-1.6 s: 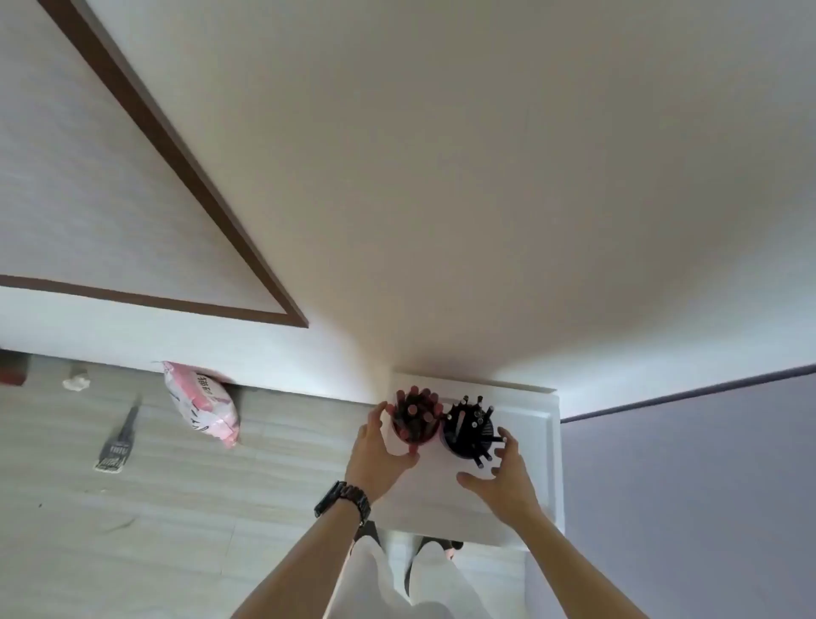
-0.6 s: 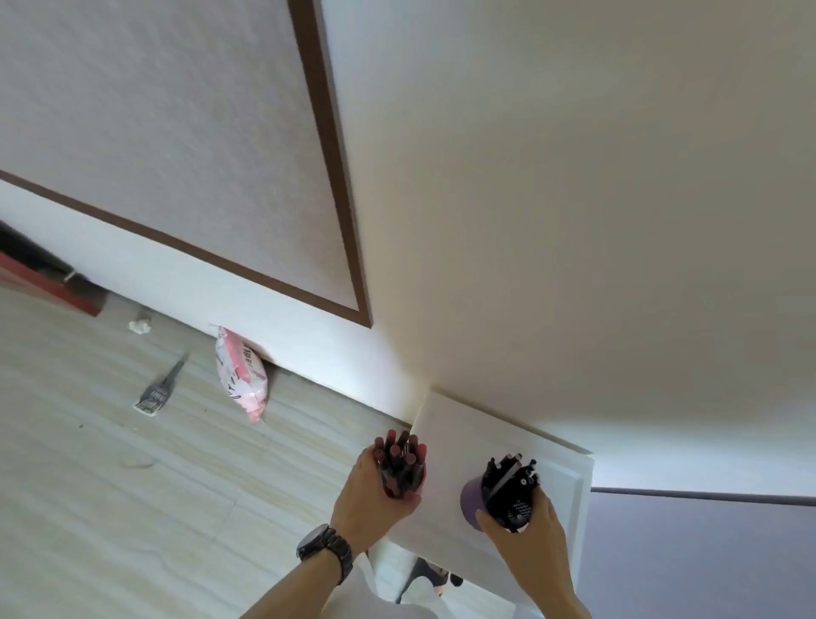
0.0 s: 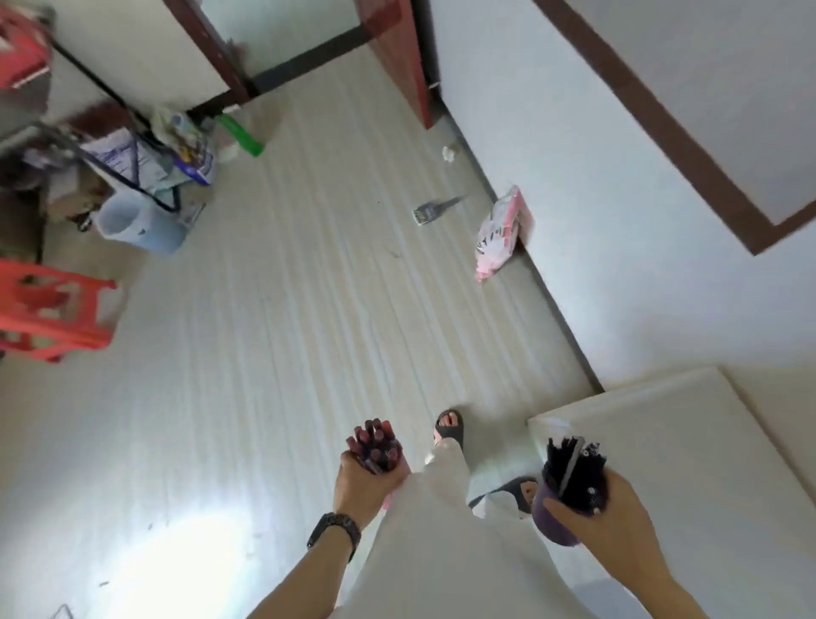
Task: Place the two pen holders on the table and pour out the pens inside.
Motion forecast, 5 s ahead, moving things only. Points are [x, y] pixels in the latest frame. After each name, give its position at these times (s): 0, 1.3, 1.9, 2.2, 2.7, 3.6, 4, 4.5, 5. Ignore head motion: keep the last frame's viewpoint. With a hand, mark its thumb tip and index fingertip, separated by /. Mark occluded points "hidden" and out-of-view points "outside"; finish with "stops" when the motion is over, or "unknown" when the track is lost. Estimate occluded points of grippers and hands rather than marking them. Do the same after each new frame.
pink mesh pen holder: [380, 470] [114, 434] [27, 348] outside outside outside outside outside outside
purple mesh pen holder: [565, 505] [213, 309] [69, 250] [65, 235] outside outside outside outside outside
bunch of red markers: [375, 445] [94, 438] [14, 357] outside outside outside outside outside outside
bunch of black pens: [575, 470] [209, 288] [70, 240] [70, 221] [6, 195] outside outside outside outside
left hand: [404, 461]/[382, 469] [117, 418]/[116, 428] [27, 338]/[24, 350] outside outside outside outside outside outside
right hand: [543, 501]/[566, 489] [199, 319]/[217, 296] [53, 257]/[72, 243] [50, 241]/[71, 225] outside/[3, 198] outside outside outside outside

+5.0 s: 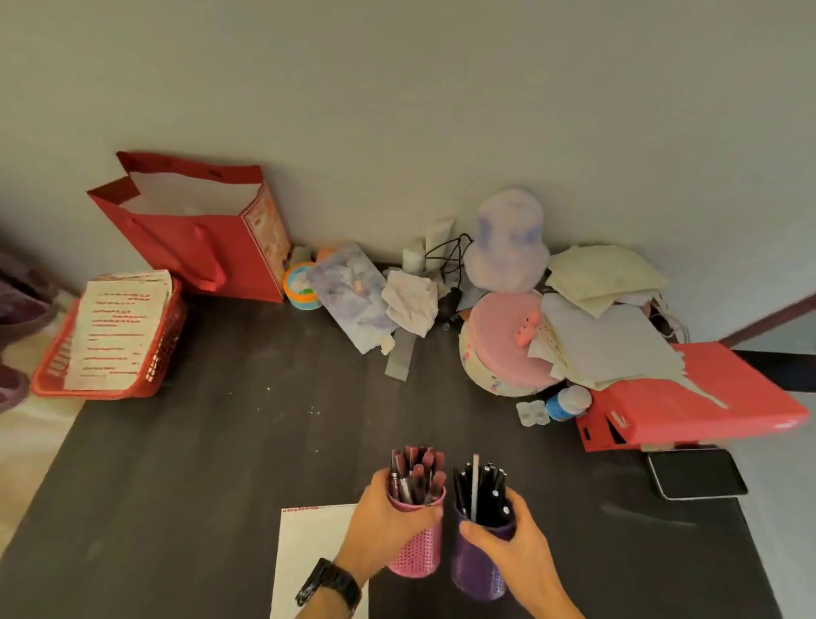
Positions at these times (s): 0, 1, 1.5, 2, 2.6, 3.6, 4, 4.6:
pink mesh pen holder: [416, 536] [447, 540] [436, 577] [396, 558] [214, 516] [209, 430] [214, 437] [214, 437]
purple mesh pen holder: [482, 551] [528, 530] [539, 576] [502, 567] [331, 477] [275, 428] [288, 436] [288, 436]
bunch of red markers: [417, 476] [455, 444] [460, 464] [456, 458] stops
bunch of black pens: [482, 489] [503, 447] [509, 466] [508, 455] stops
red-capped marker: hidden hidden [414, 451] [388, 462] stops
left hand: [445, 510]/[410, 479] [494, 509]/[431, 454] [491, 551]/[435, 486] [428, 533]/[383, 495] [250, 525]/[190, 485] [218, 447]/[180, 400] [219, 487]/[161, 427] [324, 569]/[320, 515]
right hand: [457, 534]/[490, 488] [498, 486]/[516, 491] [512, 529]/[536, 516] [479, 537]/[504, 501] [300, 506]/[332, 436] [244, 453]/[289, 400] [265, 479]/[326, 418] [493, 561]/[527, 549]

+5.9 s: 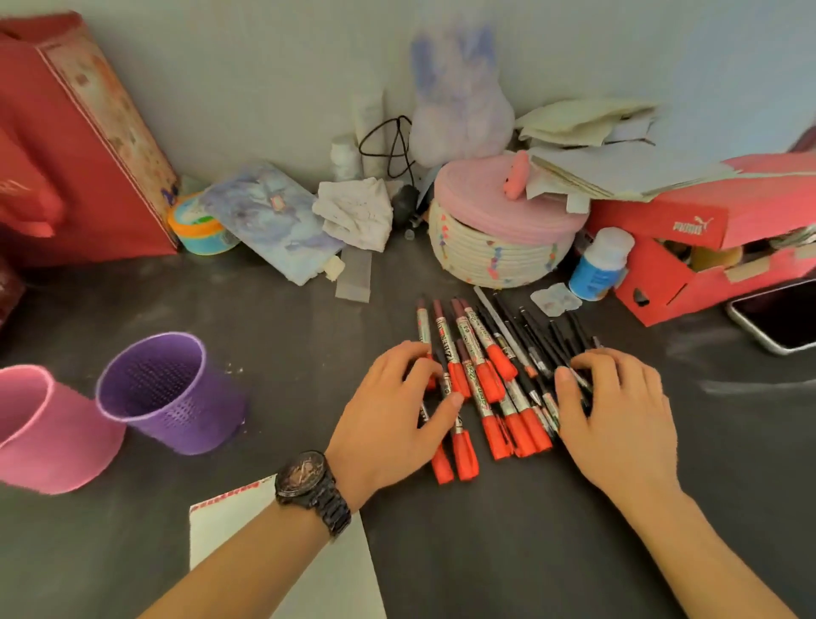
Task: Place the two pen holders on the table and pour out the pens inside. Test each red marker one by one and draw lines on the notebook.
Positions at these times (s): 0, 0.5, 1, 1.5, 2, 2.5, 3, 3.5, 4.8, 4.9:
bunch of black pens: [551, 351] [564, 375] stops
white lined notebook: [287, 568] [313, 597] [330, 556] [385, 585] [385, 585] [385, 585] [385, 585] [385, 585] outside outside
red-capped marker: [431, 389] [382, 423] [382, 423] [384, 403] [402, 540] outside outside outside [509, 561] [514, 569]
red-capped marker: [454, 415] [419, 415] stops
left hand: [458, 393]/[442, 371] [302, 557]/[290, 492] [292, 564]/[285, 467] [264, 512]/[237, 456] [291, 557]/[259, 488] outside outside outside [266, 584]/[271, 528] [272, 595]/[274, 521]
right hand: [569, 369]/[576, 366] [561, 441]/[608, 392] [525, 439]/[557, 389] [366, 383]/[404, 404] [379, 542]/[369, 543] outside outside outside [528, 524]/[471, 527] [510, 523]/[474, 541]

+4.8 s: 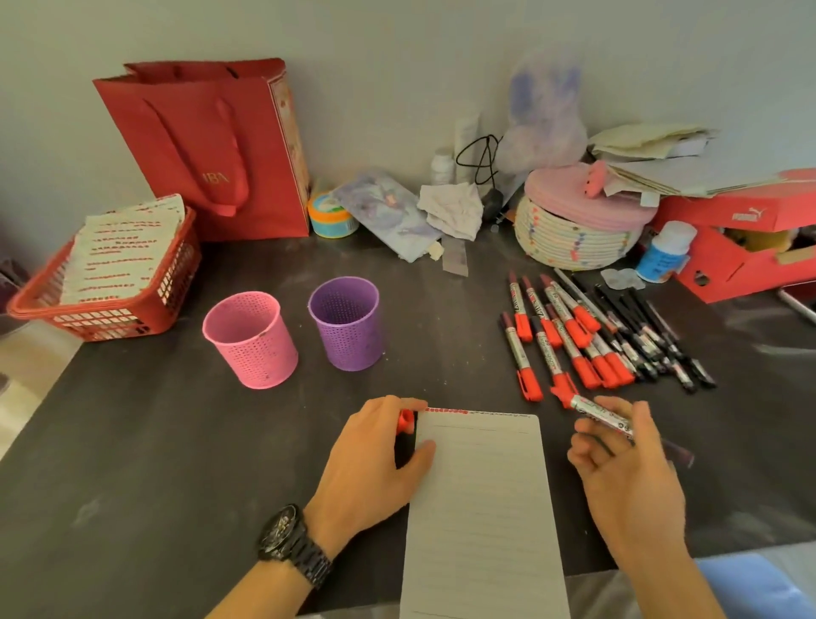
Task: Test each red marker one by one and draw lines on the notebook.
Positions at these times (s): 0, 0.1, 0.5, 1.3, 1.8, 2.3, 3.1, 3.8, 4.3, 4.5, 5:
red-capped marker: [618, 424] [622, 430] [604, 445] [474, 404] [471, 411] [466, 411] [468, 412] [469, 412] [486, 404] [484, 396] [465, 394]
left hand: [434, 441]/[428, 412] [435, 452]/[428, 409] [440, 483]/[416, 416] [442, 482]/[412, 439] [421, 456]/[392, 446] [420, 455]/[391, 443] [420, 456]/[391, 439] [421, 455]/[392, 445] [421, 450]/[398, 449] [378, 408]/[389, 420] [369, 399]/[368, 384]
right hand: [633, 398]/[590, 401] [616, 403]/[593, 409] [575, 422]/[568, 427] [442, 381]/[449, 403] [443, 396]/[454, 419] [439, 395]/[448, 418] [441, 396]/[448, 417] [441, 396]/[448, 418] [455, 378]/[461, 404] [478, 383]/[458, 389] [461, 383]/[451, 386]

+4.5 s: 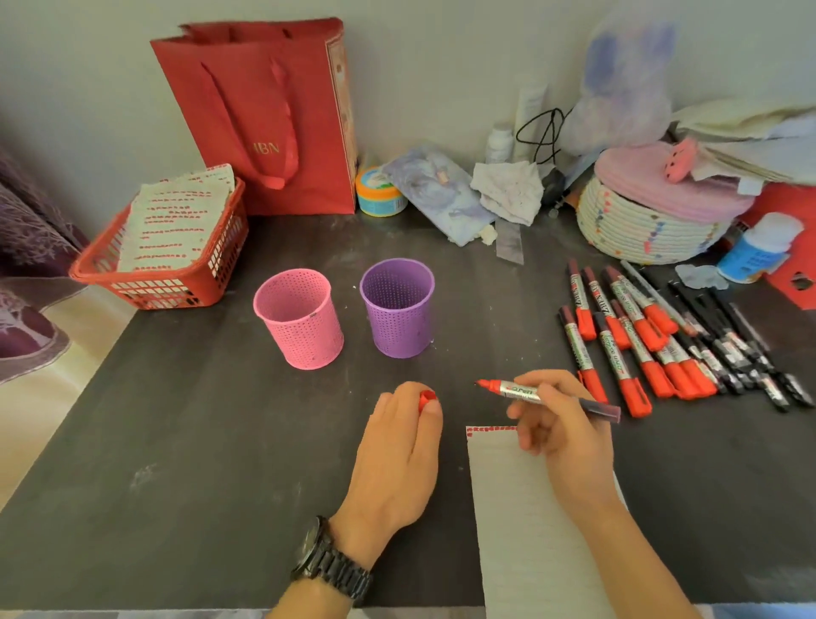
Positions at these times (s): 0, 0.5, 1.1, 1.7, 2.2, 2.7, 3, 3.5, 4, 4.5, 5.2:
red-capped marker: [548, 400] [531, 394] [520, 396] [490, 399] [485, 403] [469, 407] [453, 366] [539, 473] [585, 562] [541, 488] [379, 421]
left hand: [433, 403]/[442, 415] [422, 392]/[420, 375] [442, 401]/[450, 378] [443, 405]/[452, 381] [438, 407]/[450, 391] [431, 394]/[427, 385] [399, 312]/[403, 297] [460, 285]/[433, 368] [520, 350]/[486, 429] [471, 426]/[511, 442] [381, 444]/[382, 430]
right hand: [542, 385]/[518, 388] [525, 383]/[512, 386] [528, 378]/[508, 396] [517, 390]/[513, 387] [509, 398]/[500, 395] [493, 406]/[489, 398] [480, 376]/[470, 373] [551, 496]/[517, 455] [589, 561]/[548, 556] [538, 480]/[555, 466] [417, 441]/[423, 372]

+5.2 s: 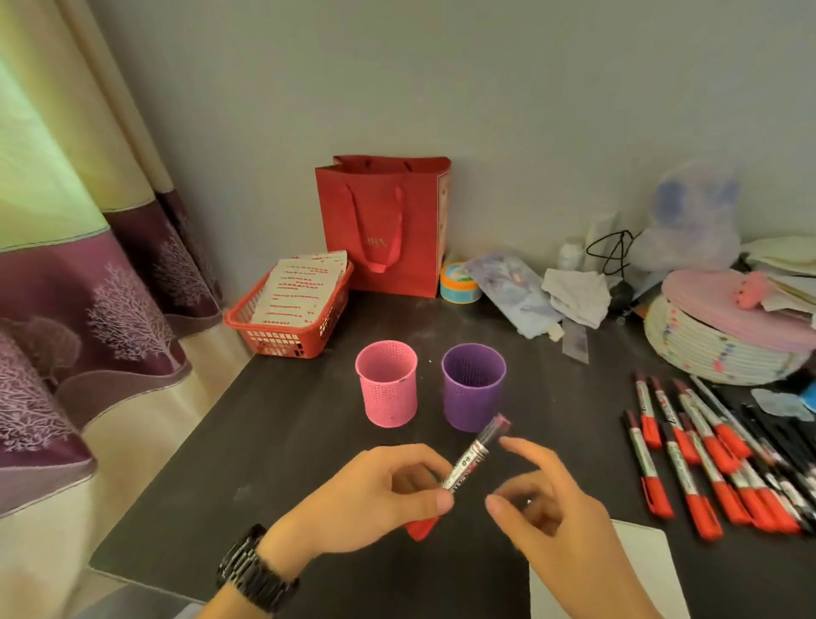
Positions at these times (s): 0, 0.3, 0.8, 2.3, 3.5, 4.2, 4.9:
red-capped marker: [460, 475] [382, 474] [294, 515] [297, 522] stops
red-capped marker: [646, 463] [646, 463] [646, 463] [642, 454] [621, 553] [624, 588] [626, 473]
left hand: [456, 498]/[455, 488] [389, 484]/[381, 469] [301, 521]/[299, 494] [545, 542]/[526, 477] [568, 512]/[542, 571] [588, 534]/outside [528, 522]/[511, 497]
right hand: [483, 506]/[496, 443] [463, 532]/[469, 487] [477, 575]/[469, 545] [640, 458]/[659, 463] [669, 516]/[646, 544] [678, 500]/[709, 582] [657, 444]/[593, 448]

